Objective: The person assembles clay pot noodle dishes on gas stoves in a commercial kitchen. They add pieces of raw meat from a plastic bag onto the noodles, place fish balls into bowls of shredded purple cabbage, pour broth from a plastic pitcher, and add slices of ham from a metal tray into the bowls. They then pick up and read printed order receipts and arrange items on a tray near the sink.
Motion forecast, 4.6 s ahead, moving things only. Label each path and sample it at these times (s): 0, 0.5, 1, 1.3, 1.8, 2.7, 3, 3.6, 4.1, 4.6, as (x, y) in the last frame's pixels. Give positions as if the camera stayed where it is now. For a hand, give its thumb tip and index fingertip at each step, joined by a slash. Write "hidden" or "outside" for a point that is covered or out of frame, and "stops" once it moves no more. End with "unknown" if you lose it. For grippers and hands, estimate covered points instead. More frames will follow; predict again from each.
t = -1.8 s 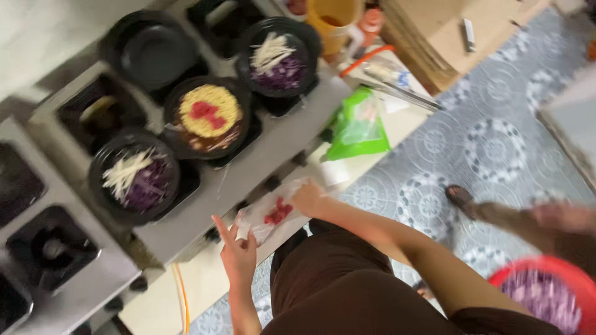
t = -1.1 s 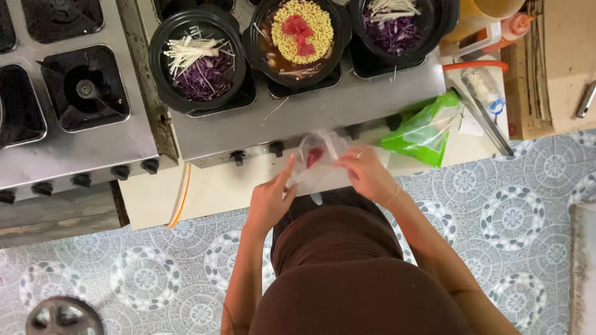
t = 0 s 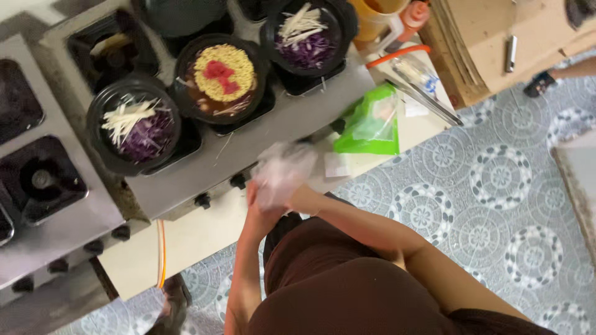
clear plastic bag of raw meat: (282, 174) (294, 166) (257, 244) (285, 237) (272, 191) (295, 154) (286, 151) (292, 164) (294, 188) (281, 197)
left hand: (285, 205)/(270, 179) (279, 203)/(275, 188) (221, 199)/(239, 191) (233, 196)/(232, 188) (279, 193)/(284, 178) (283, 179)/(280, 172) (281, 175)/(273, 165) (273, 178)/(272, 158) (301, 199)/(300, 179) (280, 202)/(275, 200)
right hand: (271, 201)/(254, 180) (283, 182)/(264, 176) (256, 234)/(249, 230) (279, 233)/(266, 230) (289, 190)/(299, 205) (313, 167)/(283, 159) (296, 176)/(274, 162) (311, 180)/(294, 178) (305, 194)/(306, 194) (300, 193)/(301, 191)

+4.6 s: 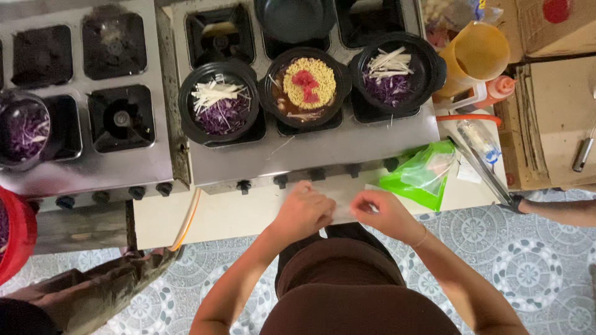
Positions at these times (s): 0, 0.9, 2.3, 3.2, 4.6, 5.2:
clear plastic bag of raw meat: (341, 210) (310, 208) (476, 158) (465, 151) stops
blue-trimmed plastic bag of fish balls: (461, 13) (461, 13) (461, 13) outside (305, 202) (318, 208)
left hand: (331, 216)/(329, 211) (299, 213)/(301, 201) (433, 180)/(432, 169) (448, 146)/(444, 143) (319, 230)/(310, 232) (297, 204)/(289, 199)
right hand: (352, 215)/(352, 212) (322, 212)/(320, 187) (490, 167)/(493, 159) outside (328, 209)/(315, 208) (348, 232)/(347, 230)

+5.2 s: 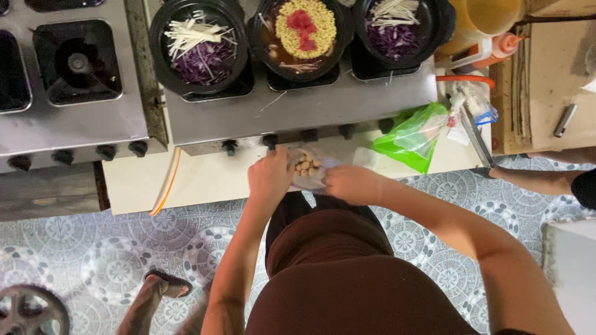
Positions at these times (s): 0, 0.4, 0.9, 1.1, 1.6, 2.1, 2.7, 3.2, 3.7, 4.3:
blue-trimmed plastic bag of fish balls: (307, 168) (314, 174) (331, 182) (336, 187) (340, 186) (356, 180) (361, 165) stops
handful of fish balls: hidden hidden hidden hidden hidden (337, 177) (416, 35) (416, 23) (429, 24) (433, 29)
left hand: (290, 162)/(281, 157) (308, 169)/(305, 165) (323, 168)/(319, 166) (331, 167)/(327, 165) (335, 164)/(332, 163) (330, 148)/(327, 146) (331, 138)/(327, 136) (328, 138)/(325, 136) stops
right hand: (340, 191)/(339, 188) (297, 186)/(299, 185) (307, 185)/(307, 183) (312, 185)/(311, 183) (317, 185)/(316, 180) (333, 174)/(327, 174) (416, 28)/(412, 22) (413, 19)/(408, 14) (430, 6)/(423, 2) (428, 13)/(420, 13)

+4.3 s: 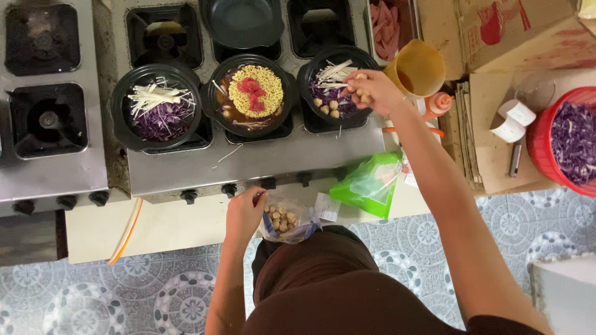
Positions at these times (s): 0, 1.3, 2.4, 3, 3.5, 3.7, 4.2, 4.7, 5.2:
blue-trimmed plastic bag of fish balls: (287, 221) (275, 230) (245, 233) (183, 230) outside outside outside outside outside
handful of fish balls: (361, 93) (364, 103) (157, 108) (156, 121) stops
left hand: (266, 194)/(264, 191) (250, 206)/(248, 205) (217, 215)/(216, 213) (133, 247)/(137, 239) outside outside outside outside outside
right hand: (349, 82)/(344, 81) (354, 96)/(349, 90) (146, 102)/(138, 98) (211, 149)/(216, 149) (222, 200)/(214, 199) (185, 205)/(181, 204) outside (9, 251)/(17, 248) outside

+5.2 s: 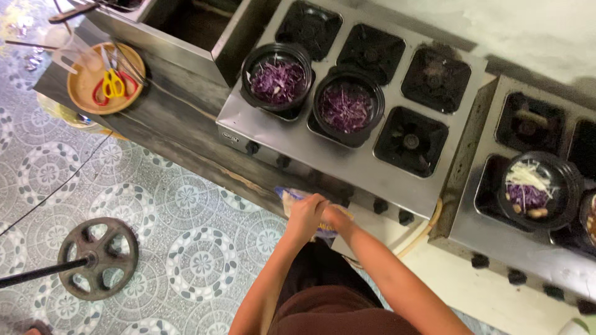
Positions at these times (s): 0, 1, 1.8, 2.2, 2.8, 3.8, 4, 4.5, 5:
blue-trimmed plastic bag of fish balls: (315, 216) (286, 212) (296, 209) stops
handful of fish balls: hidden (304, 214) (316, 198) (352, 119) (359, 111) (348, 109) (347, 103) (350, 103) (327, 121)
left hand: (326, 203)/(323, 203) (300, 179)/(297, 180) (292, 173)/(290, 172) (293, 174)/(289, 174) (290, 175)/(286, 175) (285, 177)/(281, 177) stops
right hand: (301, 209)/(299, 207) (293, 196)/(288, 193) (307, 198)/(305, 190) (347, 112)/(348, 108) (349, 105)/(348, 97) (340, 100)/(336, 92) (338, 101)/(335, 93) (340, 103)/(339, 93) (307, 171)/(303, 169)

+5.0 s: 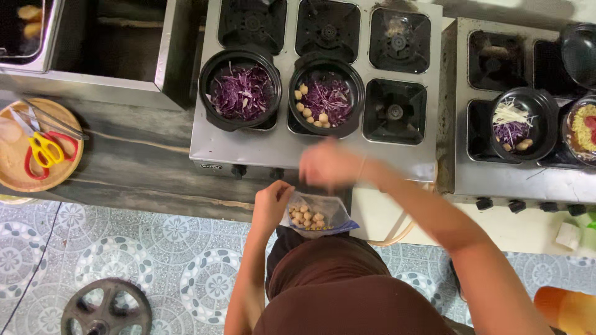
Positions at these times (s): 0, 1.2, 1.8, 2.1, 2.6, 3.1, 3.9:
blue-trimmed plastic bag of fish balls: (317, 216) (322, 232) (329, 241) (328, 234) (323, 228) (306, 223) (301, 220)
handful of fish balls: hidden hidden hidden hidden hidden (324, 192) (243, 77)
left hand: (292, 188)/(289, 188) (323, 215)/(316, 213) (310, 212)/(303, 213) (310, 217)/(306, 218) (309, 202)/(307, 200) (276, 195)/(272, 197) (273, 195)/(269, 196)
right hand: (313, 174)/(307, 173) (312, 220)/(299, 218) (296, 234)/(287, 240) (304, 217)/(298, 223) (302, 204)/(301, 207) (310, 200)/(307, 195) (230, 81)/(228, 78)

